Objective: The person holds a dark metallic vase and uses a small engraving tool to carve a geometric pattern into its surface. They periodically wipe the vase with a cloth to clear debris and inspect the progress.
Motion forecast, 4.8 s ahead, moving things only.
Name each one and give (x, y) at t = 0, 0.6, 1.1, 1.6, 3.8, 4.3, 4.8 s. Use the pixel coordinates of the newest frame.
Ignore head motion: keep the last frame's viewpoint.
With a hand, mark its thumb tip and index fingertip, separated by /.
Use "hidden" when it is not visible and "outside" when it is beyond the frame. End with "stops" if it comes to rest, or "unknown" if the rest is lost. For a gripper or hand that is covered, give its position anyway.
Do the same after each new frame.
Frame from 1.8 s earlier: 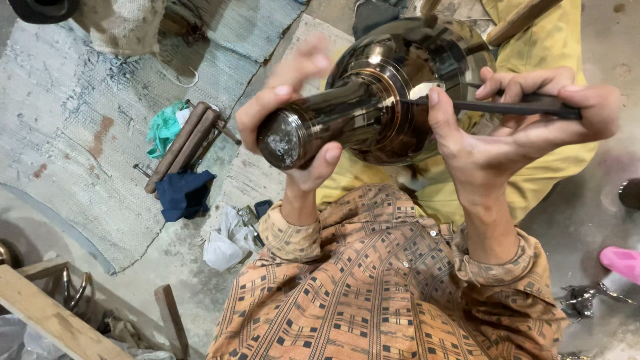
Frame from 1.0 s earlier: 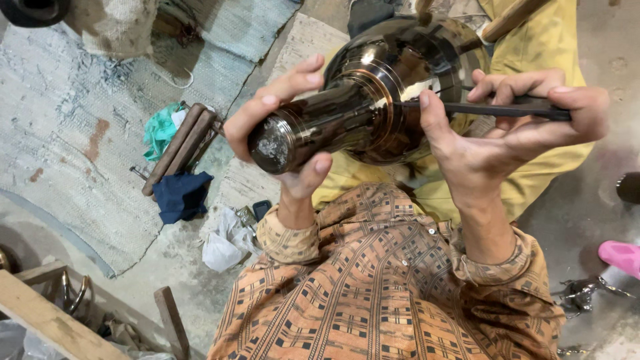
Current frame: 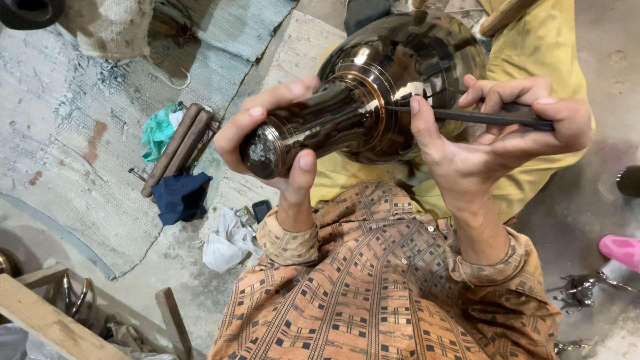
dark metallic vase with copper rings: (378, 93) (378, 101) (387, 98) (370, 110) (444, 127) (437, 113) (449, 97)
black metal divider compass: (488, 115) (595, 126) (562, 233) (515, 237) (519, 231) stops
left hand: (308, 153)/(250, 116) (273, 153)/(220, 137) (238, 171)/(190, 145) (211, 157)/(193, 139) (312, 229)/(317, 218) (355, 241)/(353, 213) (386, 220)/(375, 196)
right hand: (425, 101)/(533, 105) (555, 122)/(597, 115) (533, 221)/(564, 235) (498, 230)/(535, 222) unknown

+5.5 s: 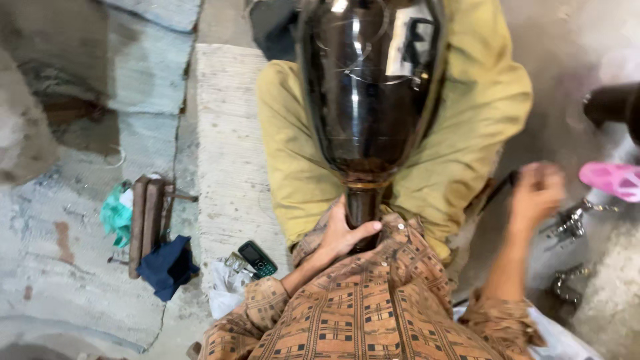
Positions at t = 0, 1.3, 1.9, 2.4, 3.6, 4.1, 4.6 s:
dark metallic vase with copper rings: (370, 85) (365, 88) (357, 79) (363, 94) (376, 124) (358, 130) (362, 92)
orange-handled engraving tool: hidden (504, 155) (403, 175) (428, 151) hidden hidden hidden
left hand: (379, 225)/(366, 197) (368, 223)/(367, 201) (361, 202)/(362, 190) (353, 184)/(365, 184) (275, 152)/(243, 66) (266, 157)/(232, 76) (306, 97)/(278, 58)
right hand: (530, 160)/(533, 162) (492, 155)/(543, 141) (402, 172)/(403, 155) (440, 127)/(422, 125) (526, 101)/(470, 57) (502, 93)/(447, 57) (448, 72)/(417, 65)

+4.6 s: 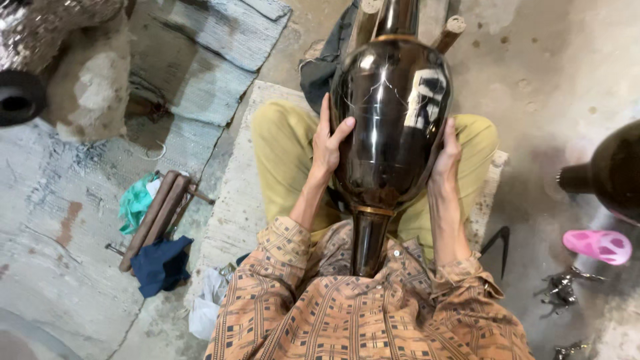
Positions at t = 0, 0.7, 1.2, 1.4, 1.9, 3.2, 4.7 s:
dark metallic vase with copper rings: (389, 125) (384, 122) (381, 121) stops
orange-handled engraving tool: hidden (445, 115) (464, 124) (438, 101) (433, 90) (433, 95) (432, 103)
left hand: (349, 119)/(326, 93) (340, 118)/(323, 98) (336, 129)/(319, 105) (335, 131)/(320, 104) stops
right hand: (455, 118)/(430, 113) (445, 118)/(428, 118) (448, 131)/(461, 104) (418, 105)/(436, 78) (403, 96)/(416, 73) (400, 95)/(406, 93) (400, 103)/(403, 99)

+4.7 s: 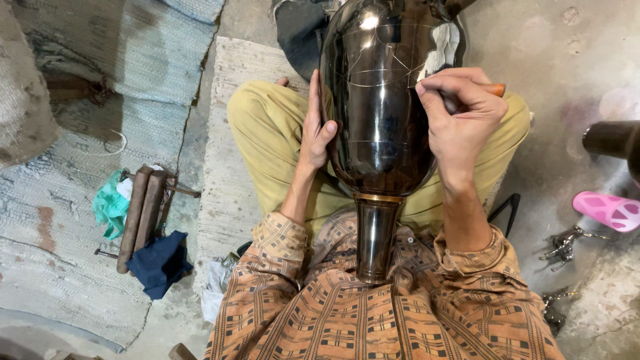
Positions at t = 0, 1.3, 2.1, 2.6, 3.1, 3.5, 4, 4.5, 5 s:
orange-handled engraving tool: (464, 89) (459, 101) (454, 117) (452, 127) (450, 137) (456, 135) (473, 123) (488, 112) (476, 96)
right hand: (421, 85)/(427, 82) (416, 95)/(421, 93) (413, 113)/(419, 109) (412, 123)/(417, 120) (410, 134)/(415, 130) (426, 131)/(430, 129) (469, 96)/(448, 111) (474, 99)/(466, 132) (464, 87)/(450, 114)

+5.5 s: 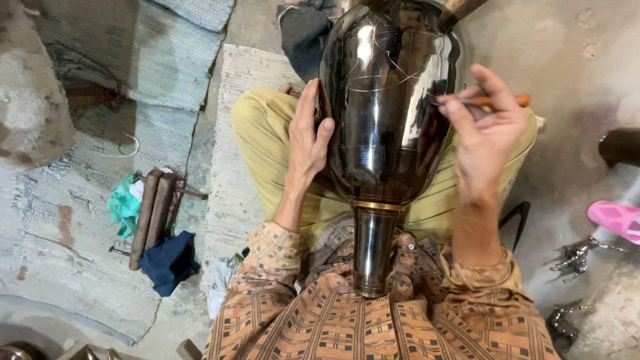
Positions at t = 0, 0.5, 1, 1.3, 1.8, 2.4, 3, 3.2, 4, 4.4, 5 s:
orange-handled engraving tool: (482, 101) (460, 75) (459, 78) (458, 77) (458, 80) (459, 87) (454, 101) (452, 107) (448, 126) (447, 133) (446, 141)
left hand: (328, 118)/(312, 80) (317, 129)/(310, 89) stops
right hand: (449, 98)/(471, 71) (418, 72)/(429, 60) (420, 75)/(427, 72) (420, 73)/(427, 72) (419, 77)/(425, 77) (418, 85)/(425, 85) (416, 100)/(421, 100) (415, 105)/(420, 105) (412, 124)/(416, 123) (411, 132)/(415, 130) (411, 139)/(414, 138)

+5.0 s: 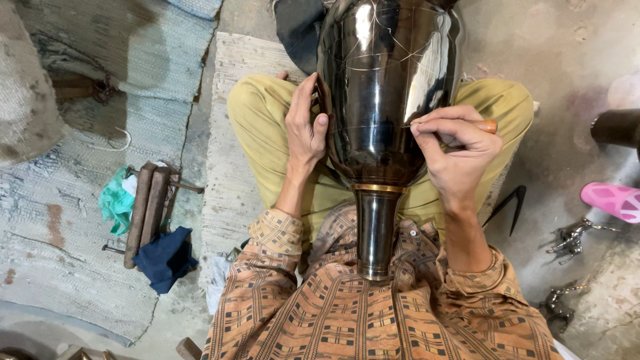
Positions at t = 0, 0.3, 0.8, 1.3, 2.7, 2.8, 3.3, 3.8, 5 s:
orange-handled engraving tool: (453, 125) (512, 111) (484, 101) (492, 89) (490, 71) (486, 74) (468, 53) (458, 54) (458, 57)
left hand: (320, 113)/(313, 74) (309, 101)/(312, 63) (323, 97)/(318, 73) (324, 98)/(307, 66) (328, 101)/(307, 58) (331, 102)/(308, 55) (331, 112)/(311, 63) (327, 111)/(310, 73) (327, 111)/(310, 72)
right hand: (416, 124)/(421, 123) (505, 92)/(484, 95) (474, 89)/(466, 131) (469, 85)/(484, 61) (466, 61)/(478, 57) (470, 63)/(484, 59) (435, 48)/(446, 42) (418, 54)/(428, 50) (419, 53)/(425, 60)

